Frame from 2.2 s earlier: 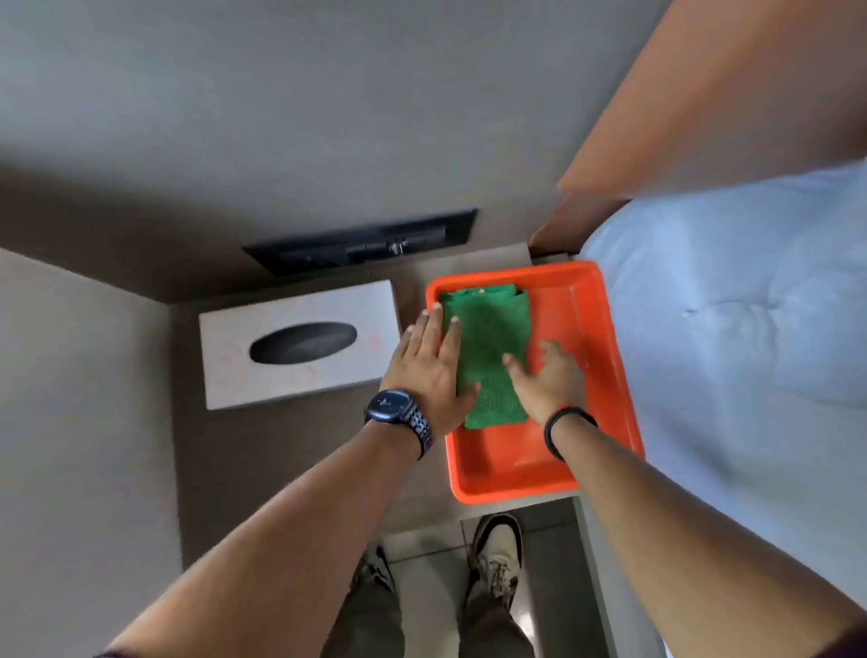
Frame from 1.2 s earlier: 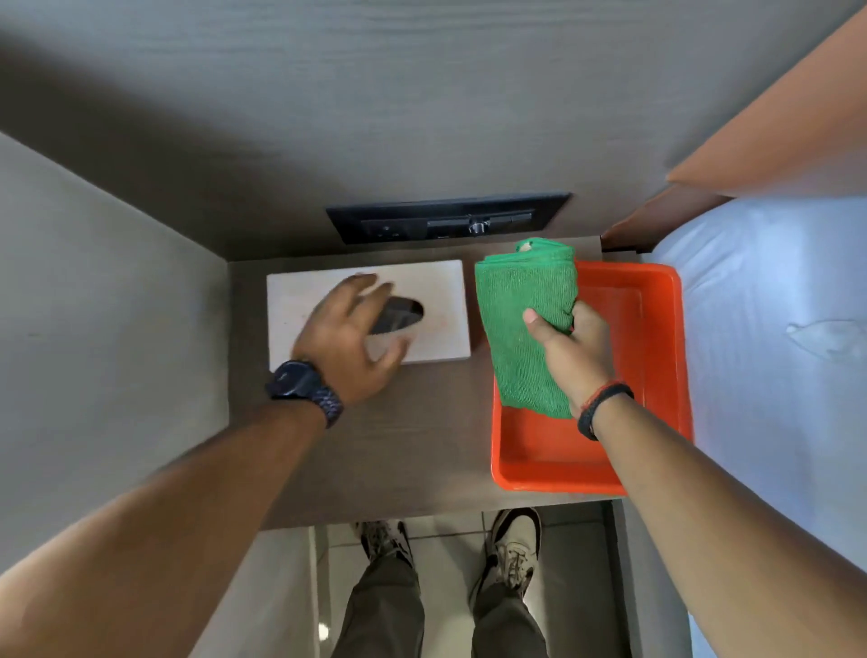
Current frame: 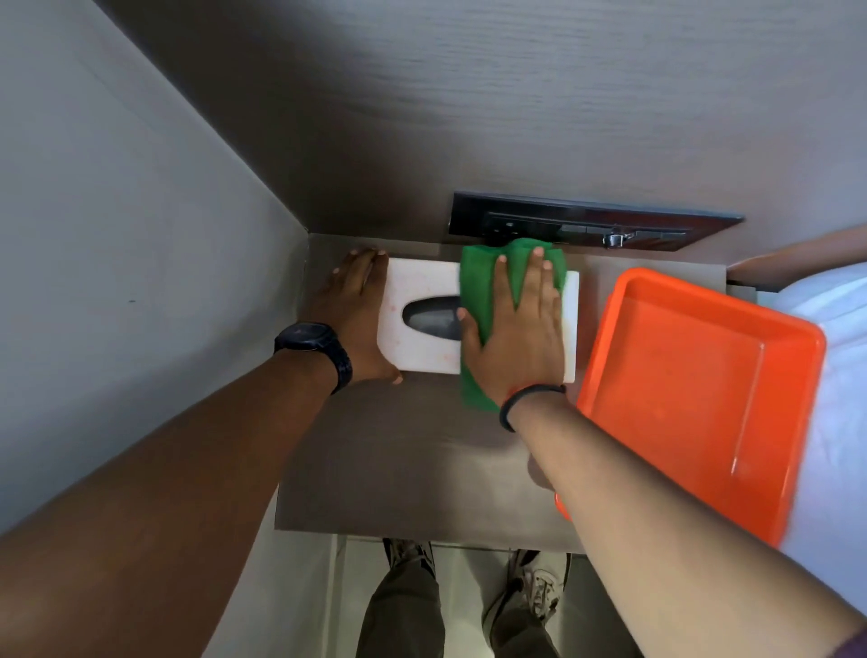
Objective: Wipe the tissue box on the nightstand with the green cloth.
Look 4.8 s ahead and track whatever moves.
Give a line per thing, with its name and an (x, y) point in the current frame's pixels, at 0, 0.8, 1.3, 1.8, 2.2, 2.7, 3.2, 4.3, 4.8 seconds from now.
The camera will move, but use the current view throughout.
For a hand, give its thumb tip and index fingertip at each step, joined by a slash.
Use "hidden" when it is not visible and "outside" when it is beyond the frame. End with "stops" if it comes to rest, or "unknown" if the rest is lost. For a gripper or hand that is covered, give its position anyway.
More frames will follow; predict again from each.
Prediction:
green cloth: (508, 320) (469, 310) (516, 322) (451, 325) (457, 321) (388, 314) (400, 320) (409, 324) (590, 320)
left hand: (403, 382)/(382, 251) (400, 377)/(383, 256) (399, 377)/(386, 257) (406, 363)/(378, 249) (491, 309)/(484, 246) (402, 300)/(404, 241) (408, 313)/(413, 248) (381, 320)/(357, 287) (576, 324)/(559, 266)
right hand: (469, 310)/(509, 260) (436, 293)/(465, 251) (491, 310)/(517, 269) (497, 296)/(516, 257) (534, 302)/(548, 264) (536, 304)/(549, 264) (536, 303)/(550, 264) (411, 309)/(429, 288) (609, 315)/(619, 299)

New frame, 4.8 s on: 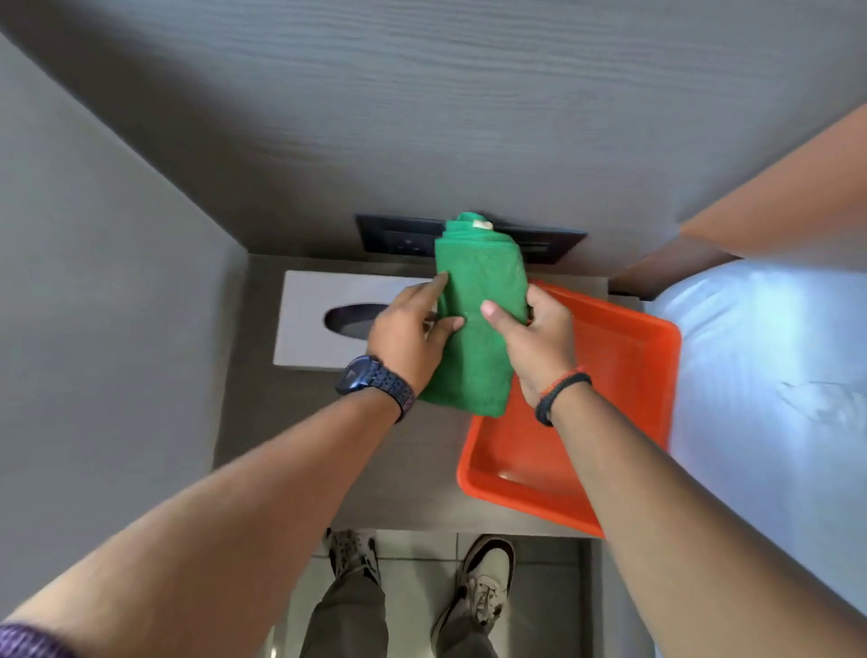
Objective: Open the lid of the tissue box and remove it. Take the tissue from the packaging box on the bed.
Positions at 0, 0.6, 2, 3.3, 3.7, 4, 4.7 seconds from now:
green cloth: (475, 317) (566, 394) (574, 388) stops
white tissue box lid: (373, 322) (373, 322) (377, 326) (349, 434) (347, 435) (353, 441) (353, 441)
left hand: (455, 318)/(440, 271) (531, 415)/(547, 367) (330, 323)/(285, 305) (297, 429)/(246, 412) (317, 403)/(255, 362) (388, 390)/(341, 316) outside
right hand: (480, 310)/(484, 296) (570, 391)/(601, 369) (419, 321)/(447, 315) (395, 432)/(442, 418) (400, 408)/(447, 370) (461, 411)/(493, 341) outside

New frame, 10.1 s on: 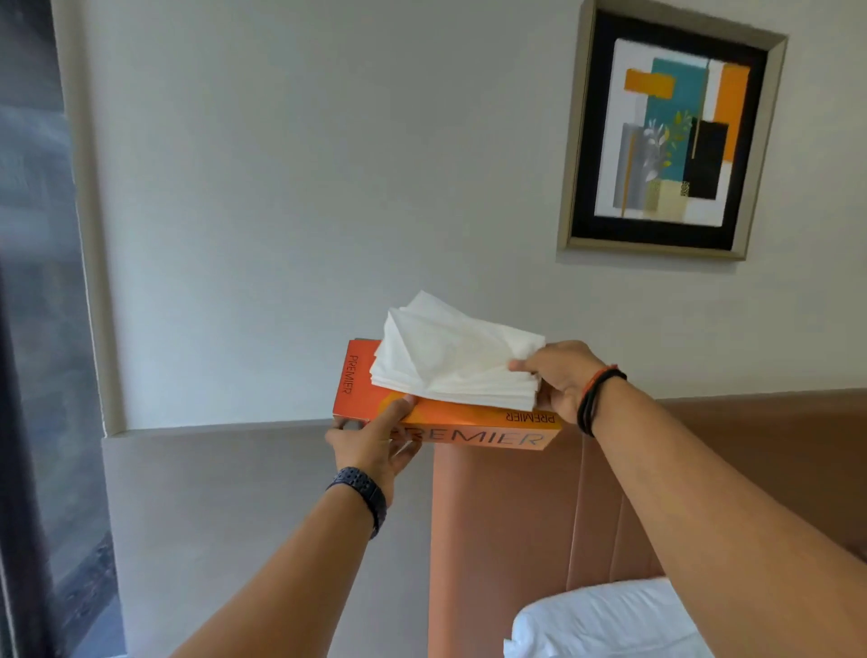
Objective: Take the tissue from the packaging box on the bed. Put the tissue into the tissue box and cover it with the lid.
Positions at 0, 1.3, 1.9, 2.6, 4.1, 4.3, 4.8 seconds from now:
orange tissue packaging box: (444, 407) outside outside hidden hidden hidden hidden
stack of white tissues: (455, 357) outside outside outside outside outside outside
left hand: (414, 407)/(369, 409) outside outside outside outside outside outside
right hand: (509, 379)/(511, 368) outside outside outside outside outside outside

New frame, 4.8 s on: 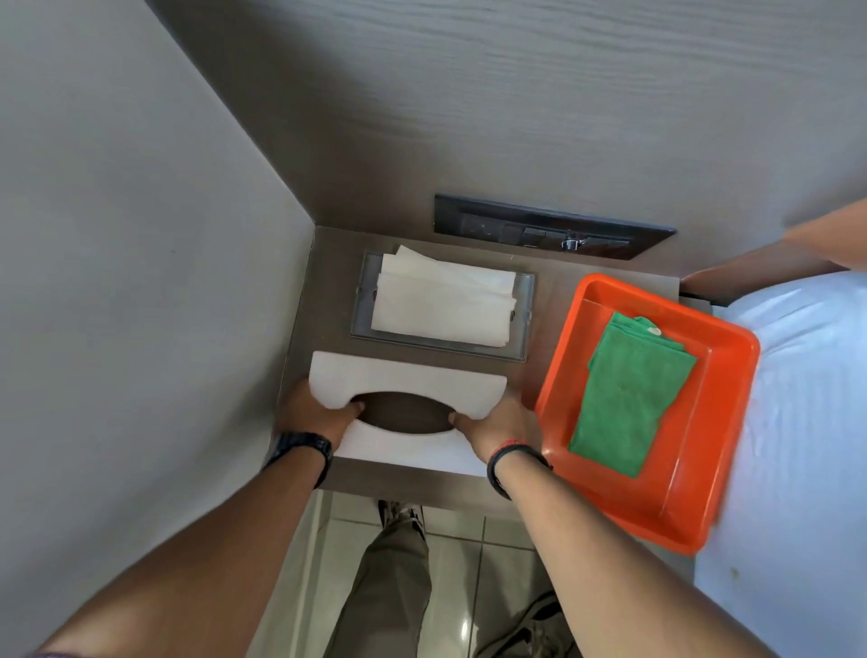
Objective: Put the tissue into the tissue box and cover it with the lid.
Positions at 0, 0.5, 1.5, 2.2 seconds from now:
white tissue box lid: (405, 412) (457, 285) (447, 294) (447, 301)
left hand: (367, 399)/(332, 383) (407, 266)/(382, 251) (401, 281)/(373, 264) (400, 287)/(369, 272)
right hand: (452, 410)/(493, 396) (511, 291)/(546, 294) (495, 296)/(528, 291) (496, 302)/(530, 296)

